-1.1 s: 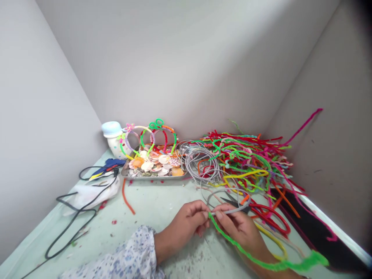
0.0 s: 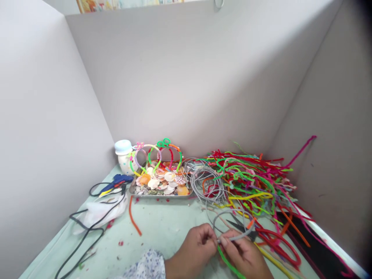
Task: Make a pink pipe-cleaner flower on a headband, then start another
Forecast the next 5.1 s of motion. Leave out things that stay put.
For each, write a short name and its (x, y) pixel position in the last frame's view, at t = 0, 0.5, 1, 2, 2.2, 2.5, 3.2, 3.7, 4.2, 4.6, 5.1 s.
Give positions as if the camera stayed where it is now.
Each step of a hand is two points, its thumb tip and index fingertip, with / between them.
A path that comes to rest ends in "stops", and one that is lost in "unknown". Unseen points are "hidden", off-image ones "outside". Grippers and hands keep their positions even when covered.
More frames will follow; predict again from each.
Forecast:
green pipe cleaner: (234, 269) outside (239, 272) (241, 274) outside outside outside outside outside outside outside
left hand: (218, 243)/(215, 246) (218, 243)/(215, 247) (219, 237)/(215, 246) (218, 239)/(215, 247) (218, 241)/(215, 247) (218, 237)/(215, 246) (218, 236)/(215, 244) (218, 235)/(218, 243) (219, 237)/(217, 246) (219, 243)/(219, 245) (216, 239)/(216, 241)
right hand: (222, 237)/(220, 250) (221, 238)/(220, 250) (223, 238)/(220, 247) (221, 238)/(219, 249) (220, 240)/(220, 250) (220, 237)/(220, 246) (221, 235)/(221, 244) (223, 235)/(222, 243) (224, 235)/(223, 244) (222, 233)/(223, 243) (221, 235)/(219, 241)

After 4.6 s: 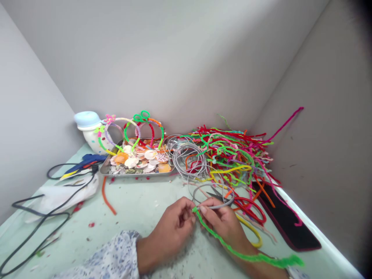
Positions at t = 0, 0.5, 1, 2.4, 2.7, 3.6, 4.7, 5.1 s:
green pipe cleaner: (238, 255) (235, 250) (232, 228) (193, 182) (198, 177) (195, 184) (196, 182) (196, 186)
left hand: (196, 215)/(197, 217) (193, 212)/(193, 214) (194, 212)/(193, 216) (195, 214)/(188, 217) (194, 211)/(190, 213) (191, 211)/(189, 214) (191, 211)/(189, 215) (190, 215)/(188, 222)
right hand: (200, 206)/(200, 214) (199, 208)/(197, 213) (197, 208)/(195, 213) (197, 213)/(193, 216) (201, 206)/(197, 210) (198, 210)/(195, 213) (199, 212)/(195, 214) (200, 214)/(196, 217)

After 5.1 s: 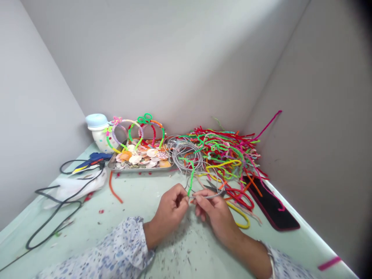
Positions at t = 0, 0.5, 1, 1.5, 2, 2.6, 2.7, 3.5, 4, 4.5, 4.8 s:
green pipe cleaner: (192, 175) (201, 173) (207, 175) (204, 175) (211, 178) (201, 165) (202, 161) (198, 163) (195, 164) (190, 165) (192, 168)
thin gray headband with orange tip: (206, 186) (211, 191) (213, 195) (205, 185) (204, 183) (202, 181) (201, 176) (202, 175) stops
left hand: (187, 199)/(186, 203) (192, 203)/(190, 209) (195, 206)/(195, 213) (192, 202)/(190, 209) (192, 197)/(191, 204) (192, 190)/(190, 200) (192, 190)/(191, 200) (193, 193)/(191, 199) (194, 194)/(191, 200) (193, 197)/(189, 201) (190, 199)/(188, 201)
right hand: (196, 196)/(193, 201) (199, 203)/(196, 203) (204, 211)/(201, 208) (203, 213)/(200, 215) (200, 200)/(193, 198) (199, 193)/(193, 195) (199, 193)/(194, 195) (200, 193)/(196, 195) (199, 194)/(195, 196) stops

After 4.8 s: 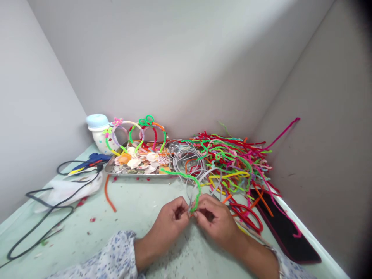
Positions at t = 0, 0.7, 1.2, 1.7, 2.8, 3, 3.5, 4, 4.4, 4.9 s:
green pipe cleaner: (193, 178) (219, 209) (221, 209) (226, 225) (223, 232) (223, 228) (221, 224) (216, 195) (182, 175) (190, 181)
thin gray headband with orange tip: (203, 184) (209, 196) (210, 197) (217, 206) (218, 214) (217, 208) (214, 202) (218, 209) (201, 184) (201, 183)
left hand: (188, 214)/(186, 217) (185, 219)/(187, 221) (185, 217)/(188, 221) (188, 218)/(190, 222) (188, 218)/(189, 223) (189, 216)/(190, 221) (189, 217)/(189, 223) (192, 217)/(191, 223) (185, 202)/(182, 207) (191, 210)/(188, 214)
right hand: (199, 213)/(194, 214) (197, 215)/(192, 215) (194, 214)/(191, 214) (193, 213)/(193, 216) (191, 211)/(193, 216) (192, 207)/(193, 212) (192, 209)/(195, 218) (193, 202)/(196, 211) (201, 202)/(198, 202) (198, 208)/(194, 200)

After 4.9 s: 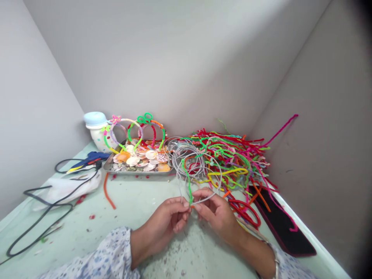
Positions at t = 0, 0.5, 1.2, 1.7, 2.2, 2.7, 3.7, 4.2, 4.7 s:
green pipe cleaner: (188, 178) (187, 180) (186, 186) (188, 184) (189, 186) (196, 192) (200, 211) (202, 215) (200, 208)
thin gray headband with orange tip: (199, 180) (199, 179) (202, 183) (199, 178) (198, 180) (197, 185) (197, 181) (197, 183) (182, 175)
left hand: (190, 206)/(187, 211) (192, 205)/(188, 213) (195, 210)/(190, 215) (191, 204)/(189, 207) (191, 203)/(189, 206) (193, 205)/(191, 210) (191, 203)/(187, 210) (192, 204)/(188, 211) (184, 193)/(182, 199)
right hand: (196, 204)/(193, 196) (198, 203)/(192, 206) (197, 202)/(194, 210) (201, 195)/(199, 201) (200, 195)/(198, 200) (199, 197)/(197, 199) (205, 190)/(203, 191) (205, 191)/(203, 193) (206, 199)/(196, 198)

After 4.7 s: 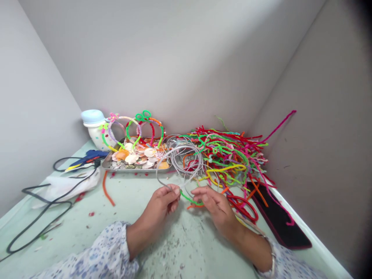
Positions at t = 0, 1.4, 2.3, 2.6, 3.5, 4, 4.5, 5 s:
green pipe cleaner: (198, 204) (209, 220) (201, 231) (187, 237) (187, 238) (189, 236) (181, 226) (168, 184)
thin gray headband with orange tip: (180, 172) (180, 172) (198, 175) (198, 180) (199, 182) (199, 182) (199, 180) (199, 178)
left hand: (182, 189)/(180, 195) (185, 194)/(183, 199) (187, 201)/(186, 198) (187, 198)/(184, 201) (185, 197)/(183, 197) stops
right hand: (204, 195)/(194, 194) (222, 174)/(210, 180) (199, 193)/(194, 195) (197, 195)/(191, 195) (197, 193)/(189, 194) (198, 191)/(188, 195) (197, 193)/(188, 195) (196, 196)/(187, 198)

